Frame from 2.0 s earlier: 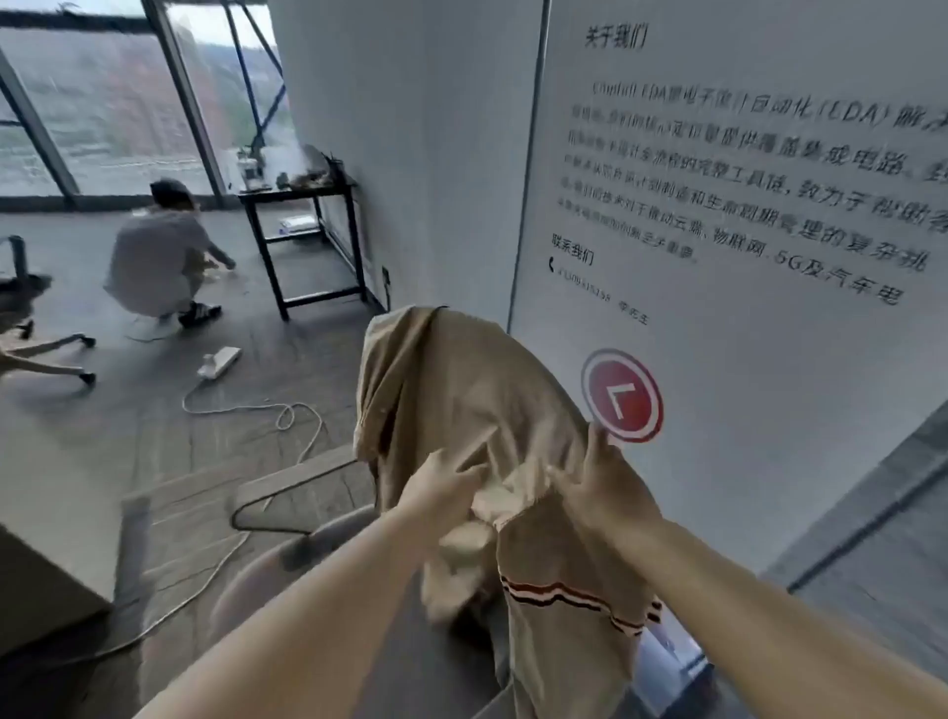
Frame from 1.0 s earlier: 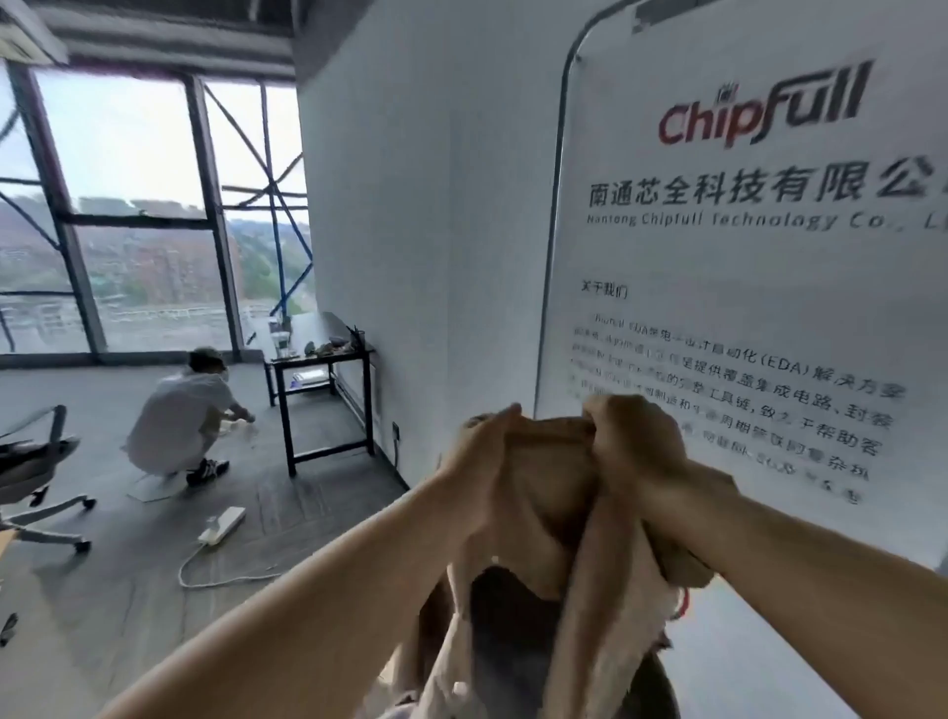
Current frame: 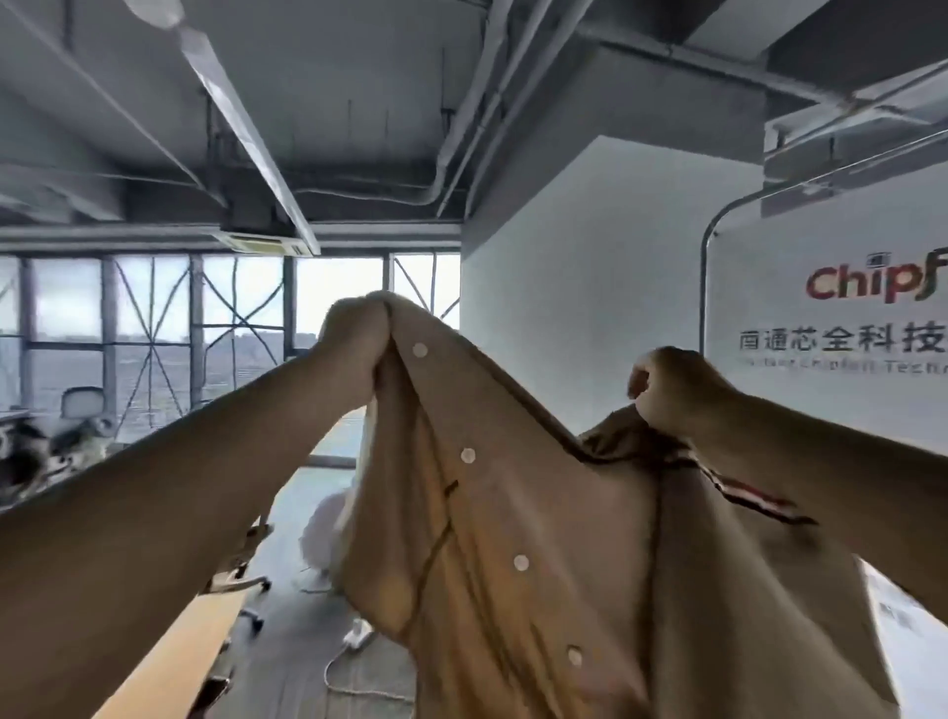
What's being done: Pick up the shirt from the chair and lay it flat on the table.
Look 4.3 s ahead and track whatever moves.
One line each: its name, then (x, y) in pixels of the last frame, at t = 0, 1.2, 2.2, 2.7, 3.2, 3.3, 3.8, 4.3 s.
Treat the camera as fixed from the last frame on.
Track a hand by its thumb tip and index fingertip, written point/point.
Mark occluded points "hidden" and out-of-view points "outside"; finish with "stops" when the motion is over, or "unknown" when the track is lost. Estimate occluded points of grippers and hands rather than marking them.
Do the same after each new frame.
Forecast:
tan button-up shirt: (592, 563) outside outside outside outside outside outside outside
left hand: (385, 324)/(411, 310) outside outside outside outside outside outside outside
right hand: (643, 396)/(628, 395) (140, 421)/(139, 411) outside outside outside outside outside outside

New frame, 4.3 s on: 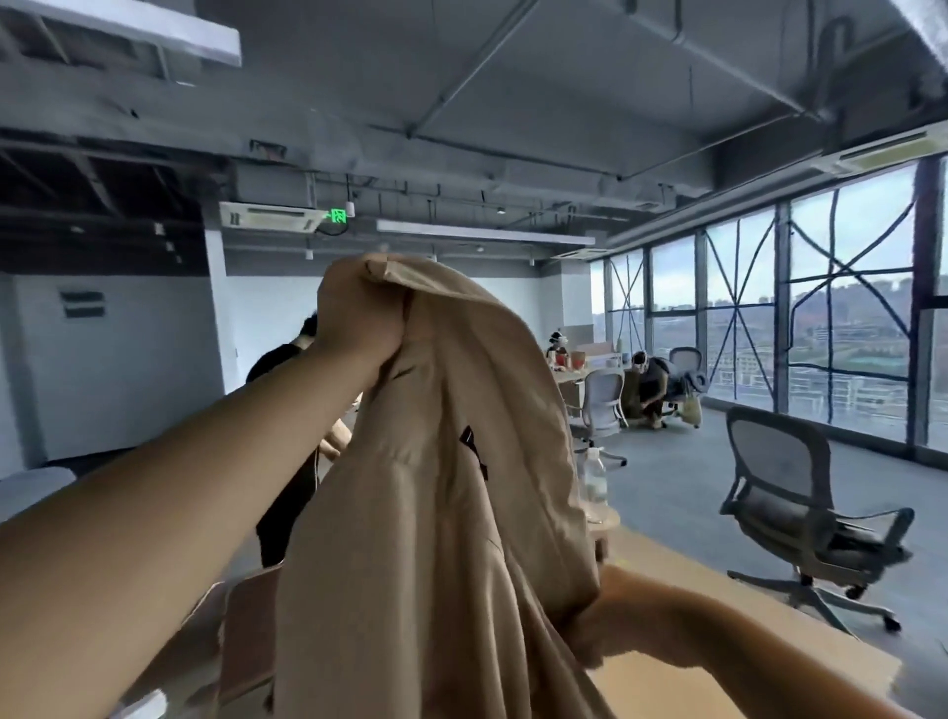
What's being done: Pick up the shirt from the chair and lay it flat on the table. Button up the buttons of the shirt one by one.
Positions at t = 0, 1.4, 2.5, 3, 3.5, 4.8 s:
tan button-up shirt: (444, 534) (458, 590) outside outside outside outside
left hand: (388, 272)/(408, 260) (315, 461)/(302, 483) outside outside outside outside
right hand: (559, 651)/(554, 622) (593, 391)/(603, 401) outside (391, 690)/outside outside outside

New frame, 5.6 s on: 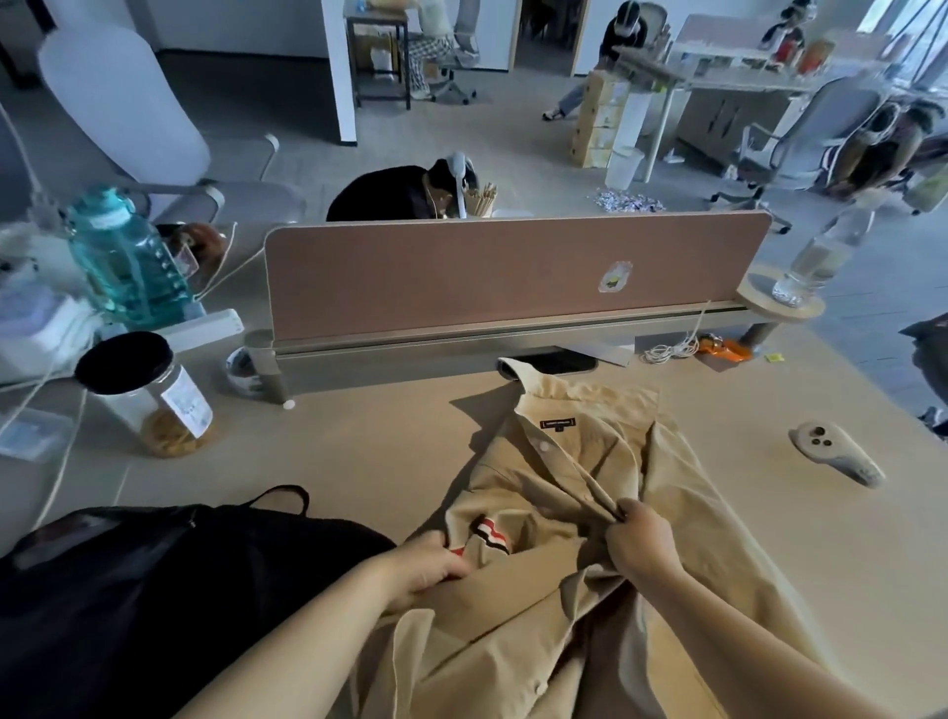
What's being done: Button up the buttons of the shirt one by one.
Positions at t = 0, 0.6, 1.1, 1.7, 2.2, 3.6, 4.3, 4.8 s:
tan button-up shirt: (578, 571) (502, 509) (496, 581) (485, 563) (409, 602) (443, 691) outside outside
left hand: (486, 570)/(473, 554) (330, 364)/(304, 359) (354, 599)/(342, 612) (155, 438)/(170, 467) (44, 501)/(65, 488) outside unknown
right hand: (621, 533)/(600, 524) (575, 431)/(575, 431) (467, 506)/(474, 521) (580, 461)/(569, 451) (406, 512)/(407, 534) outside (399, 710)/outside outside

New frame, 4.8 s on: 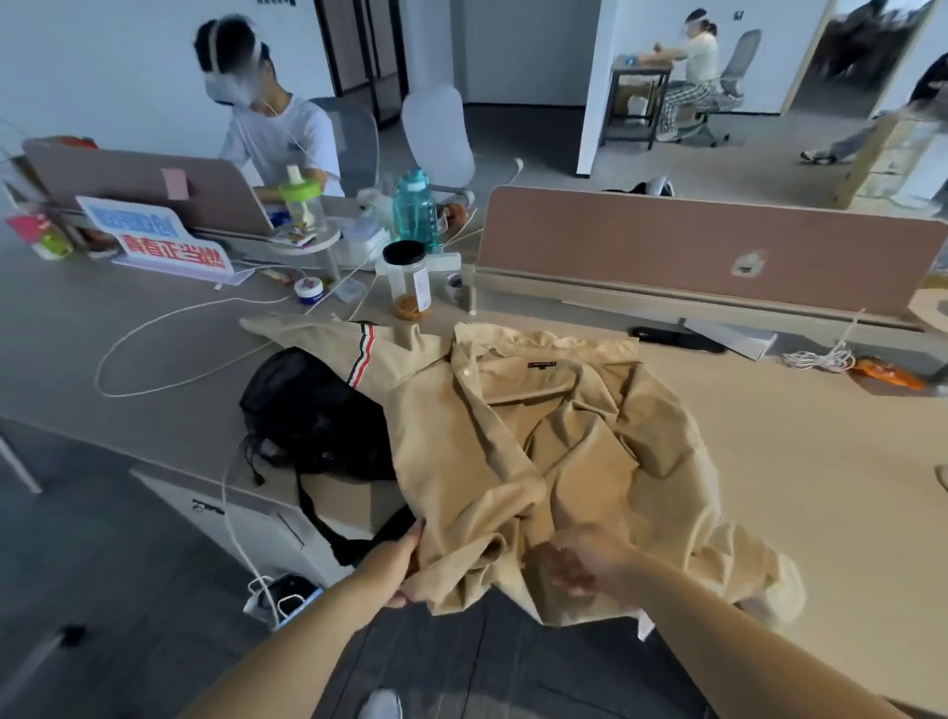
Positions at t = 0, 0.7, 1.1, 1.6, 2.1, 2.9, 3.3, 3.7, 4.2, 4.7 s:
tan button-up shirt: (533, 467) (546, 475) (533, 480) (557, 469) (532, 394) (606, 395) (577, 402) (559, 409) (559, 418) (544, 433)
left hand: (421, 518)/(428, 565) (417, 509)/(404, 516) unknown
right hand: (552, 543)/(548, 558) (475, 473)/(470, 473) (545, 522)/(542, 529) (689, 478)/(722, 496) (560, 432)/(557, 442) (770, 494)/(755, 500) (747, 494)/(778, 528) (746, 468)/(733, 481) (759, 403)/(766, 378) (635, 547)/(634, 515)

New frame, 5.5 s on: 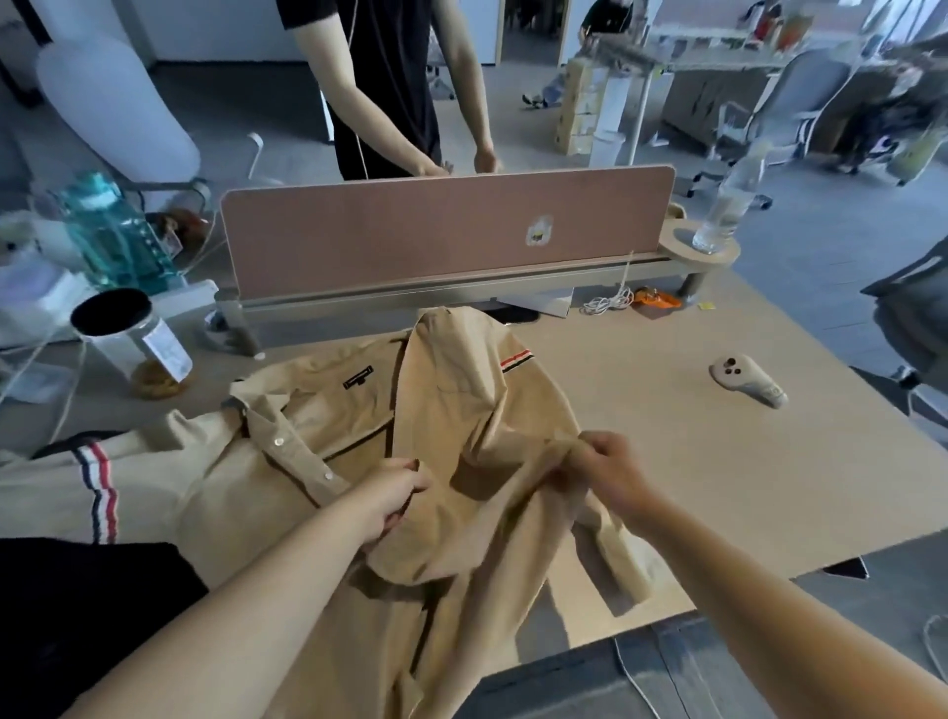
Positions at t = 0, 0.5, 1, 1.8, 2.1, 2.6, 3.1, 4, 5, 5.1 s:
tan button-up shirt: (400, 497) (463, 547) (460, 574) (435, 542) (434, 556) (434, 567) (451, 602) (433, 554) (368, 413) (380, 429)
left hand: (430, 481)/(430, 471) (460, 559)/(451, 530) outside (407, 696)/(402, 642) (382, 673)/(383, 670) (408, 708)/(408, 652) outside (356, 601)/(367, 593) (313, 359)/(312, 350) (337, 372)/(327, 361)
right hand: (566, 449)/(564, 472) (676, 601)/(697, 627) (689, 671)/(695, 692) (559, 641)/(539, 593) (561, 626)/(549, 655) (602, 695)/(561, 673) (519, 714)/outside (504, 560)/(499, 568) (405, 310)/(392, 297) (388, 374)/(373, 350)

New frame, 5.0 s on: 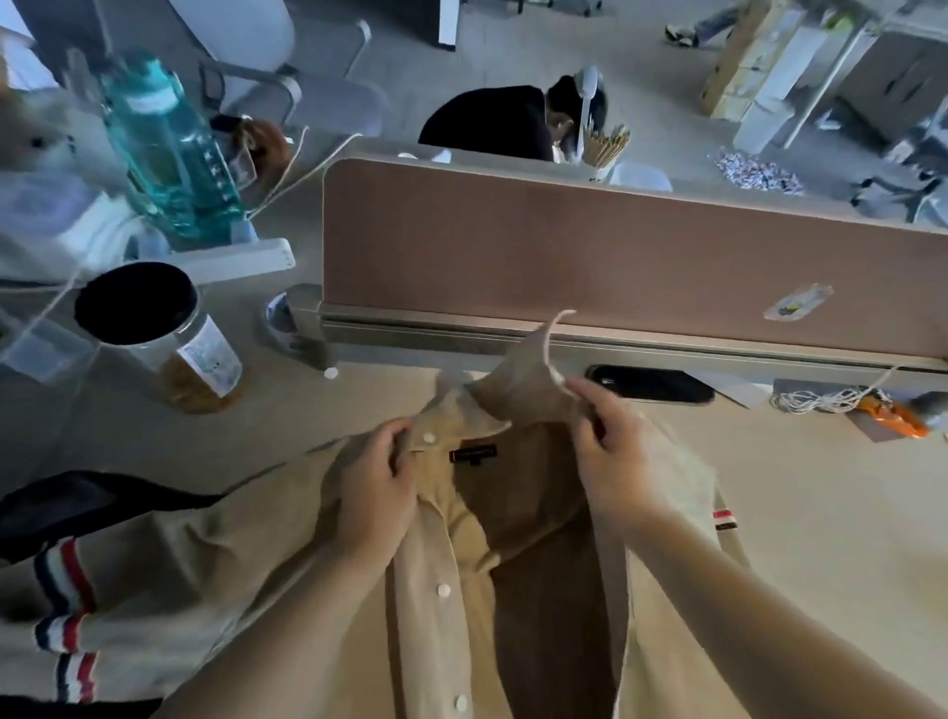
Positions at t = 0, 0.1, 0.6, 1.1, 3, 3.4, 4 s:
tan button-up shirt: (489, 578) (493, 582) (485, 573) (483, 567) (499, 531) (507, 523) (507, 525)
left hand: (414, 443)/(414, 422) (442, 460)/(427, 433) (459, 498)/(417, 476) (433, 455)/(429, 472) (479, 460)/(474, 466) unknown
right hand: (576, 410)/(560, 383) (516, 485)/(499, 438) (531, 480)/(537, 477) (534, 452)/(536, 464) (528, 478)/(497, 475) (530, 476)/(514, 472) (529, 475)/(529, 469)

